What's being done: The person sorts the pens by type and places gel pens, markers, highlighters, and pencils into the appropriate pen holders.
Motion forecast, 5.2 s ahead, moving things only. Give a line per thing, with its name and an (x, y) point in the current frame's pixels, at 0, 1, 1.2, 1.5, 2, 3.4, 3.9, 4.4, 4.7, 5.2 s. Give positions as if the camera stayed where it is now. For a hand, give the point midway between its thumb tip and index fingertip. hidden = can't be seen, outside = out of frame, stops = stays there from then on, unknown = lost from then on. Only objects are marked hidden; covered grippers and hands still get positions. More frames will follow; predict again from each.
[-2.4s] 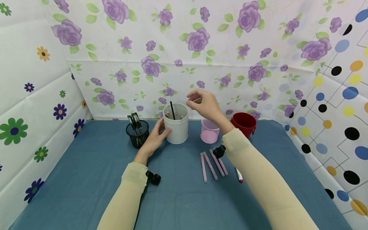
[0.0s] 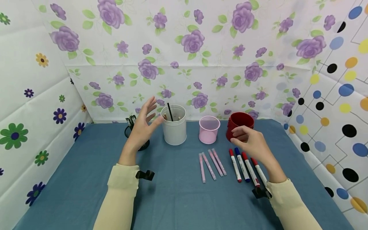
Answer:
left hand: (158, 106) (186, 118) (192, 122) (195, 126) (198, 126) (203, 125) stops
right hand: (229, 136) (230, 141) (229, 143) (228, 144) (226, 145) (222, 148) (217, 151) (207, 160) (201, 165) (199, 167)

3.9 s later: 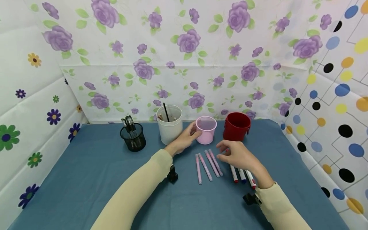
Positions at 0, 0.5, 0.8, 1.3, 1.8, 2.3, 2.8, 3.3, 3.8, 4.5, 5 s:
pink highlighter: (198, 169) (198, 169) (198, 169) (198, 170) (203, 165) (217, 136) (220, 115) (214, 114) (210, 117) (204, 127) (204, 127)
right hand: (214, 152) (204, 161) (197, 165) (195, 168) (199, 163) (213, 135) (216, 115) (210, 112) (208, 115) (209, 115) (215, 122)

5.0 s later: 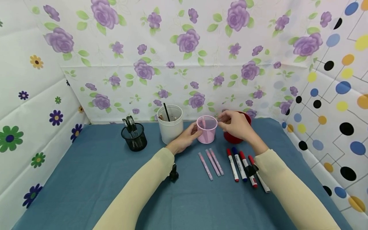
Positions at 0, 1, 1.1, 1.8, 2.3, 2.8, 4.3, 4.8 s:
pink highlighter: (206, 166) (206, 166) (206, 166) (205, 166) (205, 163) (217, 147) (214, 114) (211, 117)
right hand: (215, 122) (206, 156) (204, 157) (199, 162) (200, 158) (212, 143) (211, 111) (209, 115)

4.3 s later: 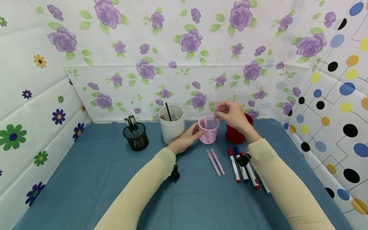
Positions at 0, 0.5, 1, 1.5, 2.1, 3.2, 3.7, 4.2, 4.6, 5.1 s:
pink highlighter: (216, 114) (213, 118) (209, 126) stops
pink highlighter: (214, 163) (214, 163) (214, 163) (214, 163) (214, 163) (214, 163) (214, 163) (212, 164) (212, 159) (219, 140)
right hand: (213, 111) (211, 115) (213, 116) (215, 128) (215, 140) (208, 155) (205, 156) (206, 160) (208, 155) (215, 138)

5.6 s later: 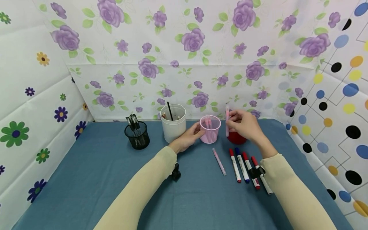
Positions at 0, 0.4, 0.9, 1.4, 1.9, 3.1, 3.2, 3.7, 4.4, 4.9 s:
pink highlighter: (227, 121) (224, 113) (217, 113) (213, 123) hidden hidden hidden hidden hidden hidden
right hand: (224, 119) (221, 111) (214, 109) (211, 112) (215, 112) (219, 139) (219, 141) (216, 150) (212, 157) (212, 157)

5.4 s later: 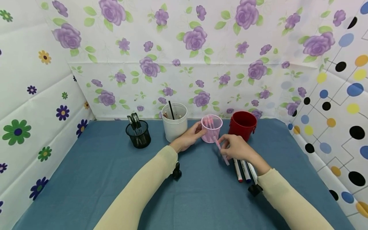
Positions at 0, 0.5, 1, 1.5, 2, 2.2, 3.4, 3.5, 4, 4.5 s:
pink highlighter: (221, 151) (227, 131) (227, 117) (223, 111) (216, 114) (215, 115) hidden hidden hidden hidden
right hand: (216, 147) (223, 128) (223, 114) (219, 108) (214, 109) (213, 110) (218, 113) (220, 114) (231, 118) (243, 124)

